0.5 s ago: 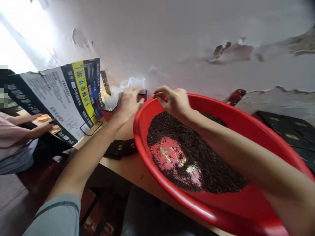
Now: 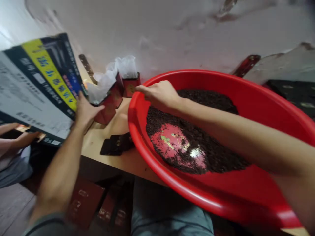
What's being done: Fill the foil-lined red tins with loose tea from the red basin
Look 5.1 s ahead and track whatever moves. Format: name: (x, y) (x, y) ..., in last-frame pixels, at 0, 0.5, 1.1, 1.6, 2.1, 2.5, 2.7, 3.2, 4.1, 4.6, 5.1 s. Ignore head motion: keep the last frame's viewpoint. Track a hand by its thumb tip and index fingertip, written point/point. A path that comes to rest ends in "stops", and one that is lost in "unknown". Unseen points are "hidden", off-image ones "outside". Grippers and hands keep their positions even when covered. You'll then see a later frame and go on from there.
open red tin with plastic liner: (103, 108) (137, 117) (208, 135) (195, 131) (193, 130) (191, 132) (185, 131) (180, 129) (188, 127) stops
right hand: (147, 95)/(138, 91) (206, 104)/(208, 103) (211, 107)/(213, 100) (215, 112)/(200, 109) (211, 134)/(195, 122) (207, 136)/(188, 123) (195, 137)/(186, 128) (199, 135)/(196, 130) (229, 174)/(210, 157) (237, 164)/(210, 139) (233, 153)/(210, 137)

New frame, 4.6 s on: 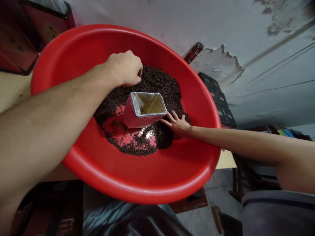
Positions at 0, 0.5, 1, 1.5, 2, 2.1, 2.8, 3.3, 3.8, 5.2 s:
left hand: (139, 80)/(138, 77) (144, 82)/(142, 79) (140, 100)/(142, 95) (140, 102)/(141, 107) (142, 82)/(134, 90) (143, 76)/(135, 83) (144, 81)/(137, 85) (144, 84)/(137, 90) (138, 86)/(133, 89) (123, 85)/(119, 87)
right hand: (174, 137)/(159, 119) (173, 129)/(160, 118) (170, 122)/(159, 117) (170, 120)/(160, 118) (169, 119)/(160, 117) (169, 119)/(160, 117) (172, 112)/(165, 102) (163, 91)/(168, 70) (141, 97)/(149, 83) (174, 126)/(167, 108)

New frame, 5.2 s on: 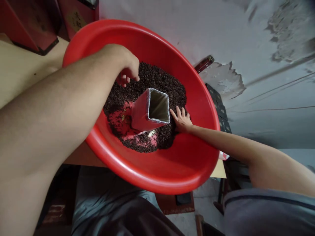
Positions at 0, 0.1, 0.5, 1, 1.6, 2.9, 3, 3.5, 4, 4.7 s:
left hand: (136, 80)/(131, 81) (137, 80)/(130, 82) (136, 83)/(131, 84) (137, 82)/(135, 83) (139, 82)/(137, 78) (152, 91)/(146, 92) (152, 90)/(147, 92) (152, 91)/(147, 94) (153, 92)/(150, 96) (154, 95)/(151, 95)
right hand: (175, 129)/(171, 110) (176, 127)/(170, 111) (174, 120)/(169, 111) (175, 116)/(167, 110) (176, 112)/(167, 111) (173, 91)/(177, 77) (170, 94)/(174, 80) (179, 96)/(170, 92) (164, 113)/(172, 99) (165, 141)/(158, 119)

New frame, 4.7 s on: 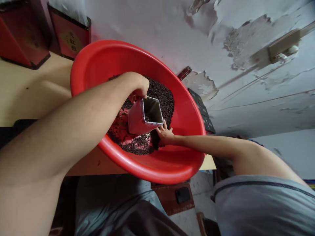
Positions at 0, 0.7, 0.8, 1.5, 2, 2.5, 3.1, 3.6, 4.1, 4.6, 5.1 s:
right hand: (161, 143)/(152, 123) (159, 116)/(151, 116) (159, 115)/(150, 115) (159, 108)/(151, 102) (161, 96)/(167, 81) (157, 94)/(159, 95) (158, 112)/(165, 102) (149, 122)/(154, 111) (150, 117)/(152, 110) (153, 116)/(153, 109) (171, 88)/(170, 85)

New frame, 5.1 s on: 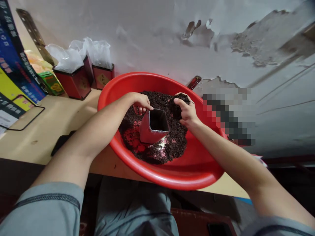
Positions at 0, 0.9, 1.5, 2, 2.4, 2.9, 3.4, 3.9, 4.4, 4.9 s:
left hand: (152, 111)/(150, 113) (152, 111)/(149, 114) (152, 111)/(150, 113) (152, 112)/(148, 113) (150, 113)/(146, 114) (156, 104)/(148, 109) (155, 94)/(147, 103) (157, 95)/(148, 105) (153, 123)/(153, 122) (151, 126)/(152, 124)
right hand: (173, 99)/(174, 96) (159, 105)/(162, 101) (167, 126)/(183, 119) (165, 129)/(165, 122) (163, 124)/(165, 117) (164, 110)/(165, 105) (159, 104)/(161, 101) (156, 110)/(155, 108) (165, 107)/(170, 107) (182, 110)/(182, 107)

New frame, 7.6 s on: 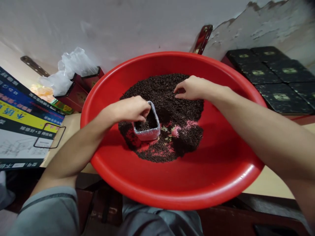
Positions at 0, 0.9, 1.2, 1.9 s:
left hand: (142, 120)/(142, 121) (145, 122)/(153, 127) (145, 125)/(150, 131) (145, 124)/(151, 132)
right hand: (175, 96)/(173, 94) (170, 97)/(169, 99) (169, 100)/(169, 101) (183, 71)/(190, 78)

